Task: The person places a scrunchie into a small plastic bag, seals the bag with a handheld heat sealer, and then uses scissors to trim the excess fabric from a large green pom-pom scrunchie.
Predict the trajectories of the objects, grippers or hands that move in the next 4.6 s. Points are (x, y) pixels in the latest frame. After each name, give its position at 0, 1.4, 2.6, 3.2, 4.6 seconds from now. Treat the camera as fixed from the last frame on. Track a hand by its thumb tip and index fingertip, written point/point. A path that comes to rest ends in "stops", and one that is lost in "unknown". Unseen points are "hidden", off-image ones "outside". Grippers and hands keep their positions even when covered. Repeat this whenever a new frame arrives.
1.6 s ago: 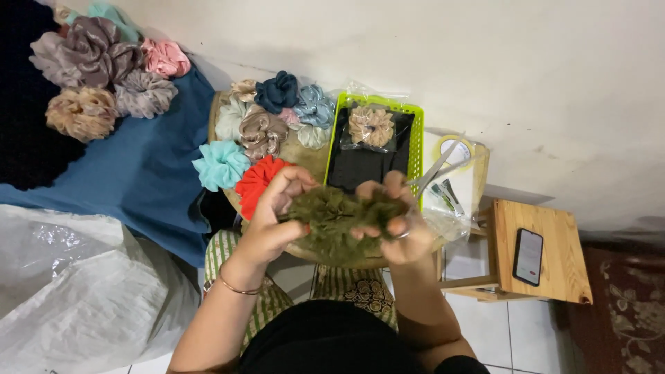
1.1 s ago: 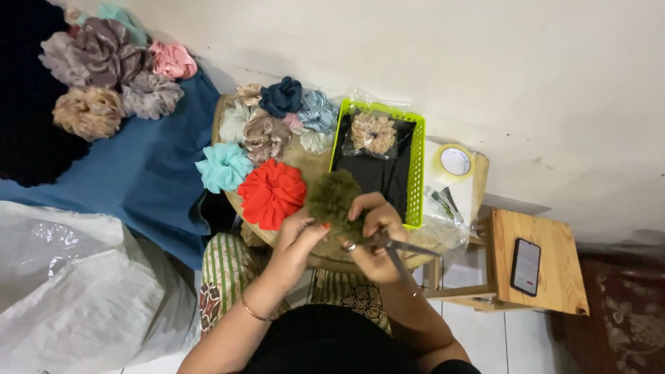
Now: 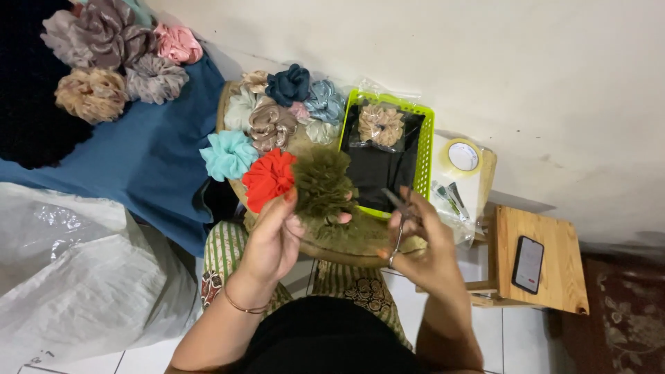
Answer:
olive green scrunchie: (323, 189) (347, 194) (341, 185) (337, 188) (338, 204)
metal scissors: (403, 213) (421, 177) (417, 171) (367, 223) (436, 232)
left hand: (291, 194)/(287, 214) (359, 229)/(354, 182) (352, 234)/(355, 226) (356, 232)/(358, 200) (343, 244)/(348, 195)
right hand: (377, 248)/(404, 188) (377, 181)/(386, 171) (364, 199)/(379, 182) (385, 247)/(386, 215) (377, 237)/(381, 218)

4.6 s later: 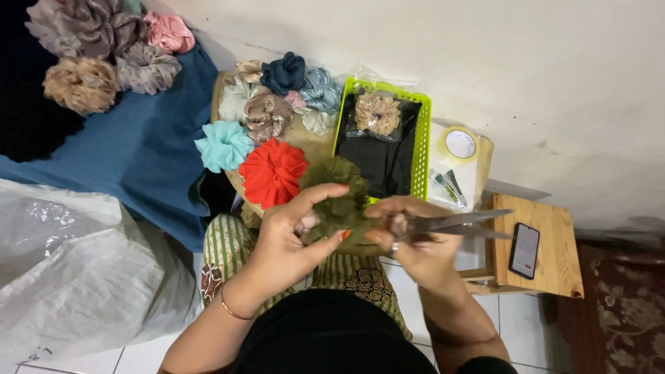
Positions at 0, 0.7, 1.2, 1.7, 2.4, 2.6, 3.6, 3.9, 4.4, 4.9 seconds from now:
metal scissors: (434, 224) (405, 220) (363, 232) (370, 229) (384, 240) (417, 235) (403, 232) (366, 231) (401, 238) (400, 241)
left hand: (341, 239)/(345, 189) (342, 229)/(339, 172) (345, 240)/(343, 172) (353, 246)/(352, 182) (333, 221)/(333, 173) (346, 225)/(339, 170) (340, 229)/(337, 176) (343, 232)/(344, 178) (341, 234)/(338, 169) (342, 228)/(323, 161)
right hand: (375, 231)/(379, 211) (371, 231)/(378, 221) (381, 254)/(375, 220) (378, 249)/(377, 231) (340, 234)/(350, 229) (362, 236)/(368, 231) (381, 252)/(391, 217) (383, 249)/(381, 215) (348, 226)/(357, 214) (367, 238)/(369, 222)

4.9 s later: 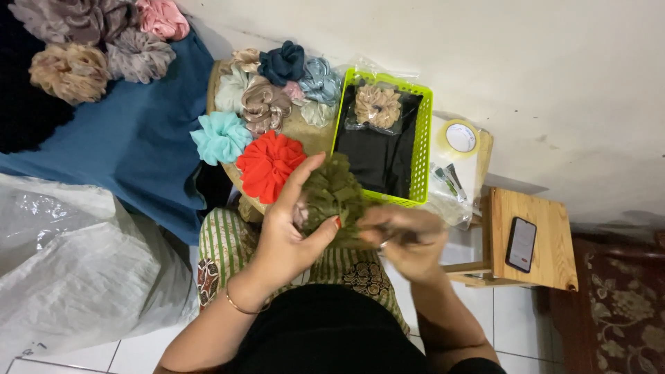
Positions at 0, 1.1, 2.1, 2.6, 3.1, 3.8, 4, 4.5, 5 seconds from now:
olive green scrunchie: (331, 199) (325, 210) (325, 213) (333, 214) (334, 201) (339, 211) (340, 218) (330, 210) (328, 221)
metal scissors: (401, 237) (368, 224) (347, 230) (414, 212) (382, 251) (380, 202) (397, 178) (361, 237) (376, 235)
left hand: (342, 223)/(323, 155) (322, 232)/(332, 182) (330, 243)/(302, 154) (331, 245)/(310, 163) (334, 228)/(318, 159) (348, 231)/(336, 168) (346, 240)/(354, 212) (320, 239)/(336, 199) (330, 238)/(335, 202)
right hand: (368, 234)/(369, 218) (377, 253)/(375, 215) (350, 257)/(359, 221) (370, 231)/(383, 216) (344, 239)/(352, 229) (347, 210)/(363, 188) (348, 209)/(365, 183) (363, 254)/(371, 224) (369, 255)/(368, 232)

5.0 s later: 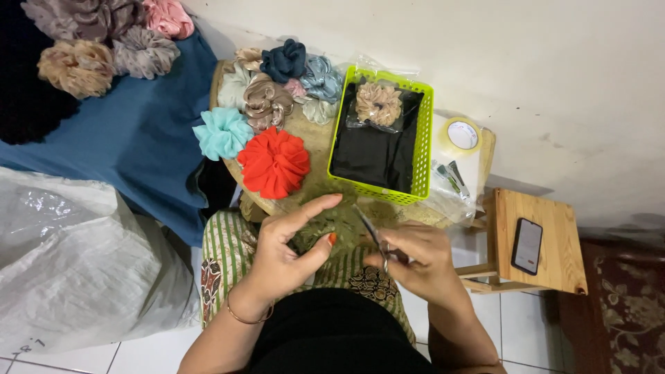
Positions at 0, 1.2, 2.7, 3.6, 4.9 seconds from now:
olive green scrunchie: (327, 223) (326, 219) (332, 224) (328, 223) (324, 210)
metal scissors: (376, 238) (404, 237) (373, 216) (351, 233) (417, 224)
left hand: (329, 241)/(335, 204) (326, 234)/(310, 174) (325, 221)/(336, 191) (323, 237)/(334, 205) (333, 231)/(310, 170)
right hand: (369, 257)/(369, 235) (356, 237)/(366, 227) (343, 222)/(350, 205) (362, 261)/(369, 222) (354, 227)/(366, 215)

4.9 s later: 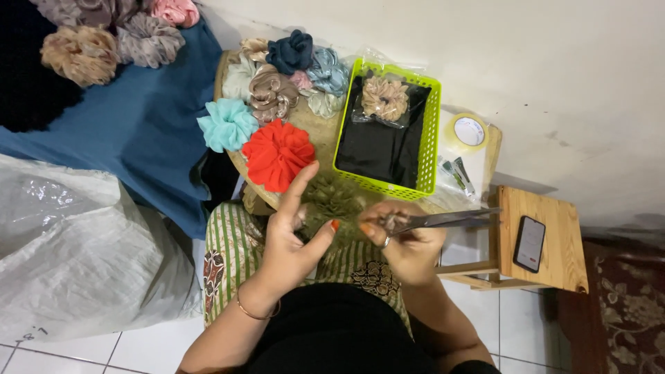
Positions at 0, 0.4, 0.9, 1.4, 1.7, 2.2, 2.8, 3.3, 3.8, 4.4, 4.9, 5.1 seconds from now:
olive green scrunchie: (330, 206) (332, 206) (332, 212) (328, 211) (328, 211) (337, 209) (331, 213) (332, 214) (324, 205) (279, 189) (324, 205) (320, 204)
metal scissors: (424, 221) (380, 226) (405, 226) (351, 234) (350, 226) (408, 230) (417, 221) (397, 175) (403, 190) (368, 188) (406, 212) (379, 217)
left hand: (340, 227)/(318, 165) (343, 233)/(321, 164) (330, 223)/(311, 161) (327, 226)/(305, 162) (331, 224)/(308, 156) (336, 228)/(319, 163) (336, 231)/(311, 164) (335, 236)/(330, 178) (335, 225)/(317, 164) (284, 204)/(259, 148) (318, 233)/(316, 173) (317, 234)/(313, 171)
right hand: (360, 223)/(372, 211) (341, 223)/(352, 212) (354, 234)/(366, 223) (351, 256)/(358, 224) (368, 235)/(361, 220) (351, 228)/(363, 213) (344, 230)/(359, 196) (342, 202)/(359, 186) (347, 209)/(362, 192) (344, 220)/(352, 199) (342, 231)/(354, 211) (338, 221)/(351, 211)

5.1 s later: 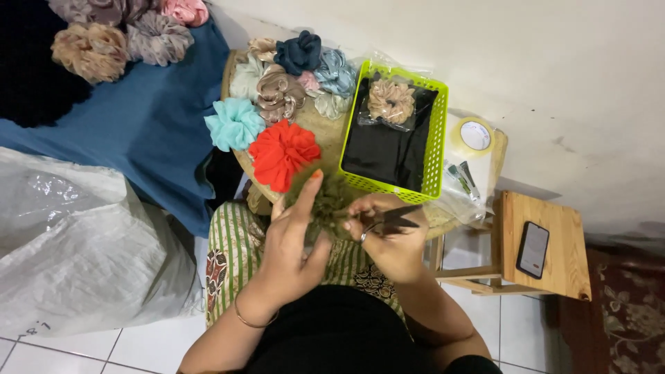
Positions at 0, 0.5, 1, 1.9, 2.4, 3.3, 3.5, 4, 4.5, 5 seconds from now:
olive green scrunchie: (324, 204) (328, 215) (325, 213) (331, 218) (339, 221) (337, 214) stops
metal scissors: (383, 218) (415, 216) (425, 187) (396, 180) (358, 232) (395, 229) (422, 242) (405, 185) (428, 215) (452, 238)
left hand: (321, 234)/(319, 171) (318, 229)/(311, 171) (309, 230)/(307, 163) (316, 237)/(323, 177) (320, 236)/(319, 159) (332, 230)/(324, 172) (338, 238)/(338, 183) (337, 238)/(336, 170) (323, 230)/(327, 174) (341, 234)/(330, 177)
right hand: (342, 221)/(356, 211) (360, 227)/(370, 215) (369, 204)/(385, 190) (359, 202)/(368, 179) (365, 253)/(372, 223) (346, 230)/(363, 216) (352, 237)/(368, 212) (353, 213)/(369, 190) (366, 224)/(385, 201) (381, 235)/(396, 213)

